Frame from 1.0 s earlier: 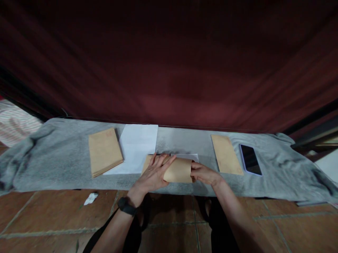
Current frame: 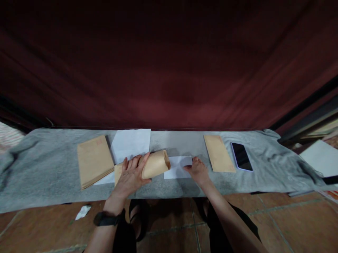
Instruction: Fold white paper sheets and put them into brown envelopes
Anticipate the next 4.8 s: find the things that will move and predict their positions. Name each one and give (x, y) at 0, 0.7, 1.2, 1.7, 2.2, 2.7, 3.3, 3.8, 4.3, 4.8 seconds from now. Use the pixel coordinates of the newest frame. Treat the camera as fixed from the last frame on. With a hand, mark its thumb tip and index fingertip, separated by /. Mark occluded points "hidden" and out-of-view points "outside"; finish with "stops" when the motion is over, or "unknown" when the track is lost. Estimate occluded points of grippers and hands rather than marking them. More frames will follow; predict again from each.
brown envelope: (144, 167) (145, 166) (147, 166) (156, 167) (160, 168) (161, 168) (161, 168) (165, 164) (170, 152) (170, 151)
folded white paper sheet: (178, 167) (183, 155) (182, 162) (182, 162) (184, 164) hidden hidden hidden hidden hidden
left hand: (147, 176)/(149, 154) (149, 176)/(148, 152) (152, 177)/(152, 153) (159, 179)/(160, 154) (164, 182)/(165, 155) (164, 181)/(166, 155) (164, 179)/(165, 155) (166, 175)/(165, 154) (178, 167)/(175, 166) (174, 168)/(172, 165)
right hand: (185, 167)/(192, 162) (192, 154)/(191, 152) (188, 162)/(186, 162) (184, 159)/(182, 162) (181, 161)/(180, 166) (180, 166)/(177, 170) (182, 164)/(180, 164) (182, 163)/(182, 160) (185, 162)/(184, 160) (184, 164)/(183, 165)

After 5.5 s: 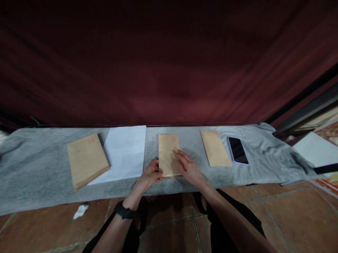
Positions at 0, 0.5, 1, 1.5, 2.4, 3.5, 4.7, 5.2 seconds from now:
left hand: (166, 173)/(163, 165) (168, 161)/(170, 153) (177, 146)/(179, 138) (181, 169)/(182, 158) (179, 198)/(180, 176) (176, 196)/(178, 178) (180, 159)/(182, 149) (176, 167)/(178, 157)
right hand: (179, 165)/(175, 155) (175, 169)/(172, 158) (184, 164)/(176, 164) (187, 159)/(181, 160) (173, 161)/(170, 151) (167, 148)/(163, 142) (179, 188)/(174, 176) (181, 186)/(176, 174)

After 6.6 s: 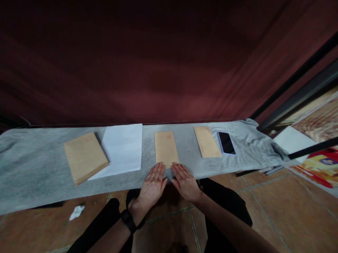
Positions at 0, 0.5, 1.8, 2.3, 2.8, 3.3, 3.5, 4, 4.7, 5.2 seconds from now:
brown envelope: (166, 149) (166, 149) (166, 149) (166, 149) (166, 148) (175, 146) (173, 147) (169, 150) stops
left hand: (166, 178)/(165, 166) (161, 169)/(162, 164) (174, 142)/(174, 135) (159, 166)/(158, 156) (164, 160)/(155, 150) (174, 158)/(167, 151) (171, 161)/(164, 150) (161, 164)/(162, 154) (179, 144)/(179, 137) (181, 166)/(184, 157)
right hand: (173, 180)/(171, 168) (172, 176)/(172, 166) (170, 180)/(169, 165) (167, 181)/(167, 167) (169, 174)/(168, 163) (179, 159)/(179, 162) (176, 163)/(174, 166) (175, 177)/(171, 164) (176, 179)/(168, 171) (185, 165)/(179, 165)

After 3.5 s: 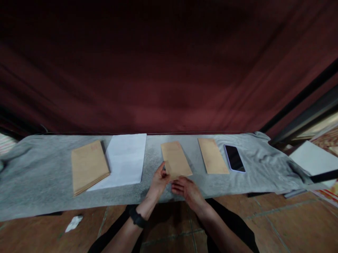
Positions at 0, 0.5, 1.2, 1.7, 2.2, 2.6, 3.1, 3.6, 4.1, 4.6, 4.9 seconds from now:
left hand: (173, 176)/(166, 162) (162, 178)/(165, 167) (183, 156)/(183, 149) (183, 181)/(187, 171) (189, 202)/(188, 184) (189, 203)/(188, 183) (191, 206)/(187, 184) (185, 200)/(187, 184) (184, 201)/(187, 184) (187, 203)/(186, 183) (187, 205)/(181, 184)
right hand: (178, 178)/(175, 181) (176, 194)/(172, 179) (178, 197)/(170, 187) (188, 182)/(181, 181) (180, 176)/(178, 165) (176, 154)/(178, 145) (182, 177)/(177, 165) (176, 159)/(175, 149) (168, 161)/(163, 154) (171, 160)/(169, 152) (179, 187)/(175, 172)

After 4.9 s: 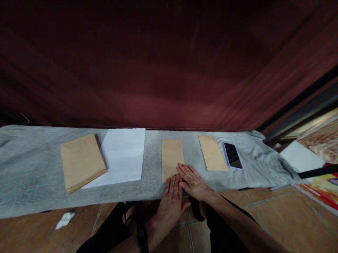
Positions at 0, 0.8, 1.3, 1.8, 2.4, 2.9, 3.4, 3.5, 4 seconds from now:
brown envelope: (173, 160) (174, 158) (175, 155) (174, 155) (173, 156) (174, 156) (175, 153) stops
left hand: (188, 201)/(182, 181) (171, 178)/(171, 170) (174, 175)/(175, 170) (189, 185)/(185, 169) (193, 193)/(189, 175) (194, 192)/(190, 173) (180, 176)/(181, 169) (176, 172)/(177, 163) (182, 168)/(184, 161)
right hand: (180, 184)/(177, 169) (187, 170)/(185, 170) (188, 169)/(184, 164) (182, 172)/(179, 162) (183, 165)/(181, 156) (180, 155)/(180, 148) (183, 166)/(179, 163) (182, 172)/(177, 167) (173, 188)/(171, 176)

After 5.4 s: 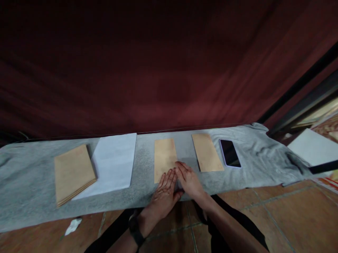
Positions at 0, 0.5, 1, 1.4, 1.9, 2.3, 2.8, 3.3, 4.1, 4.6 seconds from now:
brown envelope: (165, 160) (166, 159) (166, 158) (165, 159) (163, 159) (164, 147) (170, 157) (170, 158) stops
left hand: (179, 191)/(178, 174) (171, 198)/(166, 179) (169, 189)/(167, 177) (169, 181)/(173, 172) (171, 175)/(174, 173) (150, 157)/(147, 161) (166, 173)/(161, 173) (167, 176)/(161, 171) (182, 185)/(182, 170) (173, 199)/(174, 182)
right hand: (177, 172)/(174, 166) (171, 193)/(174, 175) (180, 180)/(179, 172) (180, 172)/(177, 175) (178, 167)/(177, 169) (176, 163)/(172, 165) (180, 172)/(180, 170) (166, 194)/(165, 176) (171, 193)/(167, 179) (176, 194)/(174, 179)

